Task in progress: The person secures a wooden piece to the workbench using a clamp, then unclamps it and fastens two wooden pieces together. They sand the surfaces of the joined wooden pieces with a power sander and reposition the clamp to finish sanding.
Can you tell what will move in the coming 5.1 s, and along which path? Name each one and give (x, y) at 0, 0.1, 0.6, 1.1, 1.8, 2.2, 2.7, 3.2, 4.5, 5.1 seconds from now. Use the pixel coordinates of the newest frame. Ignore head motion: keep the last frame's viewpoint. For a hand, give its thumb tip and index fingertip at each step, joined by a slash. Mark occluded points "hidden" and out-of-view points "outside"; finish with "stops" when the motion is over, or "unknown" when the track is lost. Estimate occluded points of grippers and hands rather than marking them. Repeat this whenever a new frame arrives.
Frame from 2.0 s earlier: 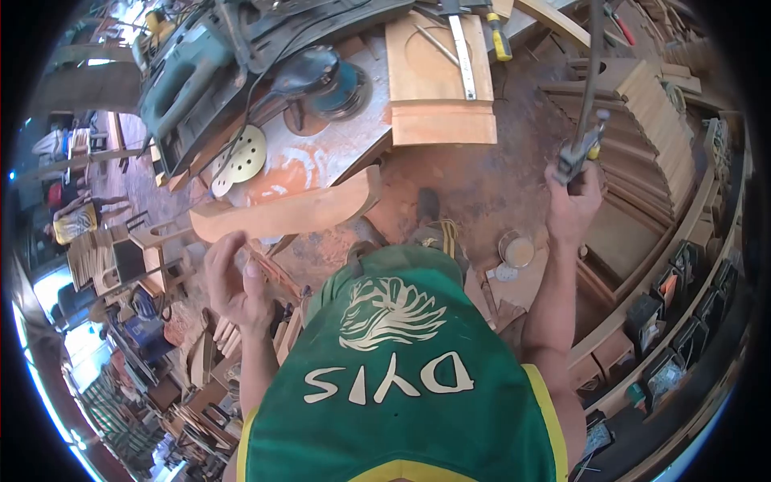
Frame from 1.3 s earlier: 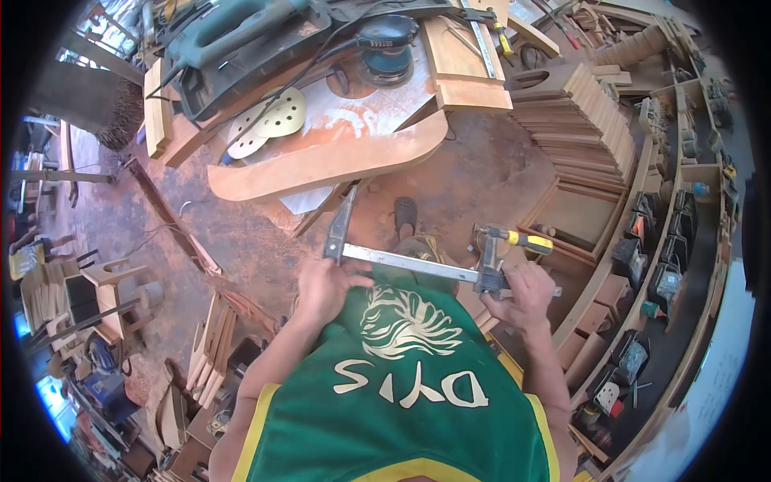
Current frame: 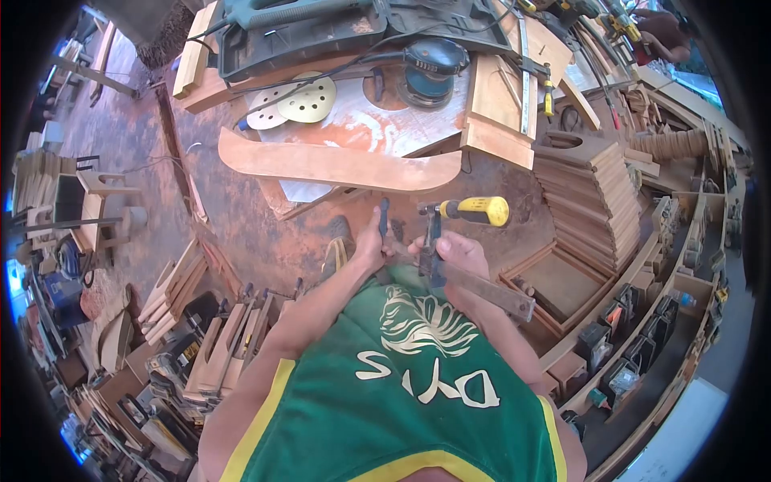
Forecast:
steel bar clamp with yellow handle: (448, 259) (445, 259) (443, 237) (436, 231) (427, 230) (431, 222) (414, 217) (413, 205) stops
curved wooden workpiece: (337, 166) (337, 166) (337, 166) (337, 166) (337, 166) (337, 166) (337, 166) (335, 166) (340, 173) (317, 174)
left hand: (374, 206)/(387, 223) (374, 202)/(388, 219) (377, 194)/(390, 202) (387, 192)/(400, 199) (390, 192)/(397, 198) (390, 188)/(400, 196) (363, 215)/(368, 214) (273, 185)/(291, 139) (238, 170)/(245, 114) (226, 182)/(235, 147)
right hand: (435, 238)/(417, 243) (425, 233)/(413, 240) (407, 197)/(398, 206) (400, 194)/(395, 202) (401, 176)/(417, 135) (400, 179)/(411, 140) (402, 175)/(409, 140) (401, 176)/(408, 139) (444, 180)/(436, 143) (440, 164)/(428, 131)

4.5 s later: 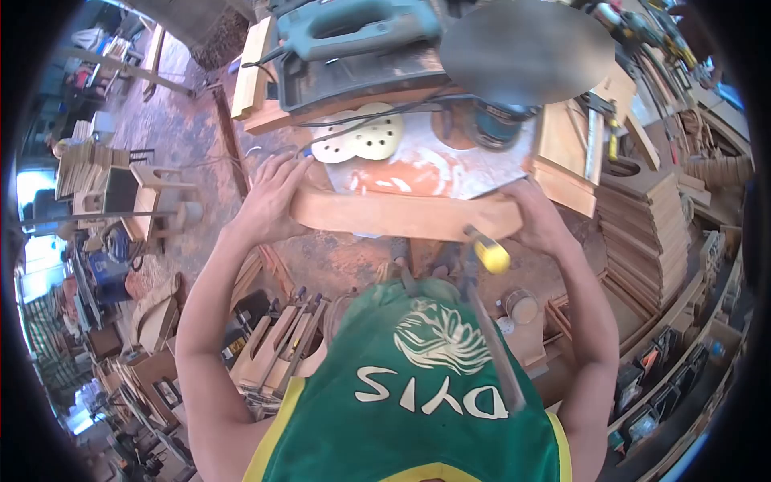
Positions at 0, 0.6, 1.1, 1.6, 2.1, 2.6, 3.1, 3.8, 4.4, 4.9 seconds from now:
curved wooden workpiece: (407, 217) (382, 213) (382, 214) (380, 212) (384, 212) (372, 211) (370, 215) (384, 217) (436, 222) (453, 212)
left hand: (304, 209)/(312, 156) (291, 212)/(300, 180) (297, 220)/(296, 184) (296, 215)/(295, 183) (298, 224)/(291, 184) (297, 224)/(293, 184) (298, 220)/(293, 179) (362, 243)/(362, 173) (411, 231)/(406, 191) (396, 226)/(410, 191)
right hand: (508, 230)/(504, 193) (506, 214)/(497, 180) (505, 214)/(499, 183) (501, 215)/(500, 182) (499, 213)/(502, 161) (478, 222)/(468, 193) (486, 226)/(472, 194) (478, 217)/(475, 199) (517, 230)/(503, 150) (532, 186)/(512, 176)

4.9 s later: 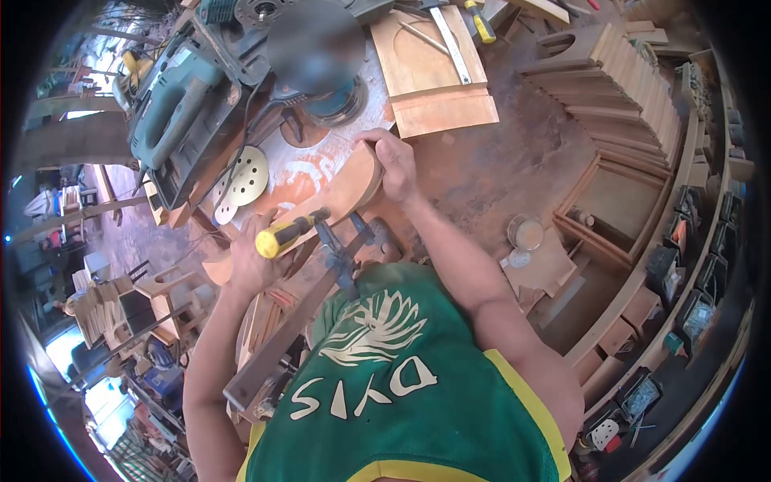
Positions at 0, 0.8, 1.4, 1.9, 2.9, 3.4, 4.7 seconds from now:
steel bar clamp with yellow handle: (328, 268) (328, 268) (337, 311) (292, 296) (310, 266) (301, 269) (281, 271)
curved wooden workpiece: (304, 219) (303, 228) (322, 234) (321, 236) (297, 217) stops
left hand: (290, 248)/(278, 215) (289, 254)/(275, 221) (287, 260)/(273, 219) (286, 259)/(274, 220) (312, 256)/(292, 217) (354, 279)/(328, 233) (324, 255)/(313, 228)
right hand: (376, 140)/(358, 141) (364, 137)/(359, 145) (257, 269)/(238, 254) (248, 242)/(233, 225) (257, 251)/(260, 241) (249, 259)/(256, 247) (281, 258)/(265, 222)

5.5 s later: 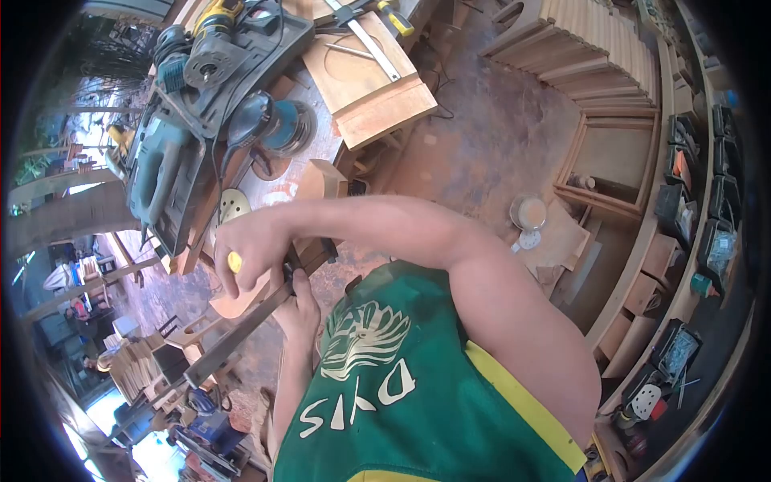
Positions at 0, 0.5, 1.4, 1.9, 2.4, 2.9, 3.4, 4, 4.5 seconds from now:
steel bar clamp with yellow handle: (265, 304) (268, 304) (303, 242) (278, 288) (270, 286) (278, 282) (275, 280) (269, 291) (278, 284)
curved wooden workpiece: (287, 247) (287, 247) (287, 247) (287, 247) (301, 258) (294, 269) (299, 262) (292, 247) (292, 246)
left hand: (294, 272)/(277, 250) (296, 270)/(282, 254) (303, 269)/(273, 247) (230, 320)/(198, 305) (211, 306)/(224, 288) (207, 314)/(222, 293) (212, 310)/(217, 287) (210, 292)/(217, 282) (203, 290)/(217, 285)
right hand: (244, 286)/(231, 290) (249, 292)/(236, 297) (231, 238)/(225, 238) (224, 264)/(217, 251) (216, 274)/(215, 256) (218, 273)/(220, 250) (215, 270)/(219, 246) (214, 274)/(220, 258) (218, 263)/(222, 249)

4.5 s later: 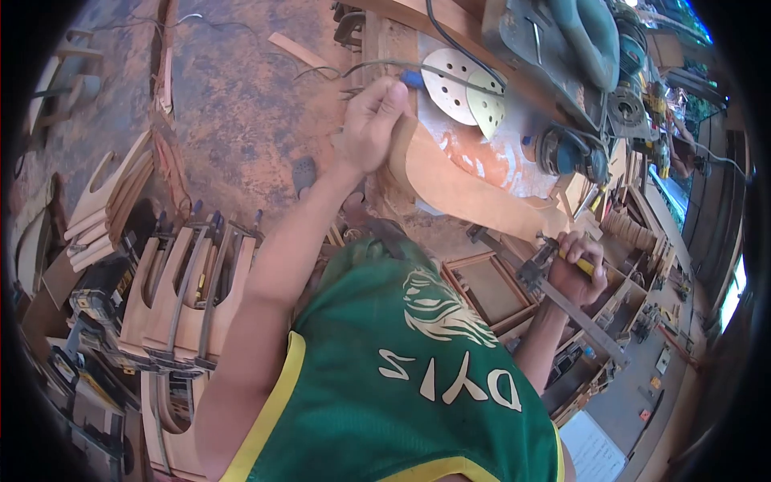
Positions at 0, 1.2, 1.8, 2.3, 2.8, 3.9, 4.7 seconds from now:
curved wooden workpiece: (476, 199) (483, 176) (476, 184) (481, 210) (471, 224) (466, 206) (483, 189)
left hand: (399, 88)/(407, 113) (411, 81)/(409, 105) (355, 81)/(368, 75) (401, 192)/(394, 111) (372, 166)/(414, 124) (366, 153)/(415, 121) (431, 207)/(516, 158)
right hand: (600, 273)/(588, 245) (420, 198)/(448, 151) (417, 198)/(453, 153) (403, 182)/(432, 139) (429, 169)/(439, 135) (435, 187)/(454, 158) (578, 274)/(576, 251)

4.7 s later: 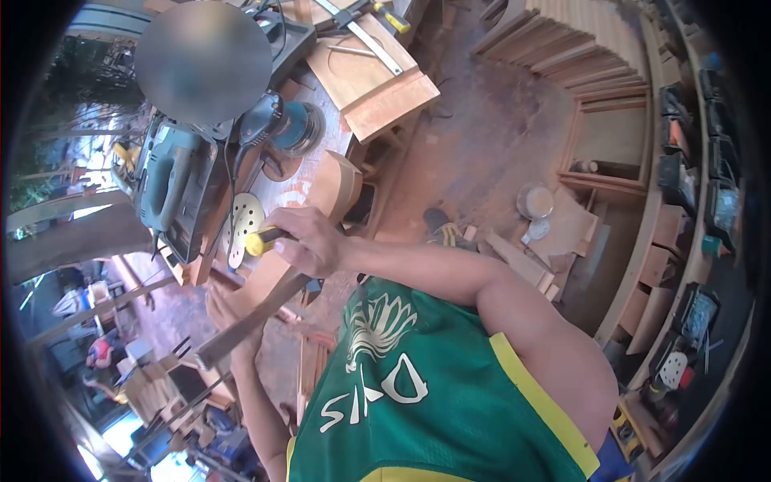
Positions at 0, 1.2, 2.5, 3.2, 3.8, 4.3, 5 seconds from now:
second steel bar clamp with yellow handle: (359, 24) (344, 15) outside (467, 318) (310, 397) (247, 353) (288, 319)
curved wooden workpiece: (289, 247) (285, 247) (290, 268) (288, 273) (283, 273) (280, 280) (283, 281)
left hand: (262, 309)/(213, 288) (296, 261)/(253, 242) (296, 293)/(261, 278) (268, 329)/(246, 305) (262, 335)/(244, 311) (249, 337)/(235, 312) (305, 294)/(318, 289)
right hand: (274, 248)/(267, 233) (370, 47)/(374, 37) outside (430, 313)/(434, 293) (333, 396)/(321, 388) (266, 358)/(261, 350) (267, 358)/(264, 350)

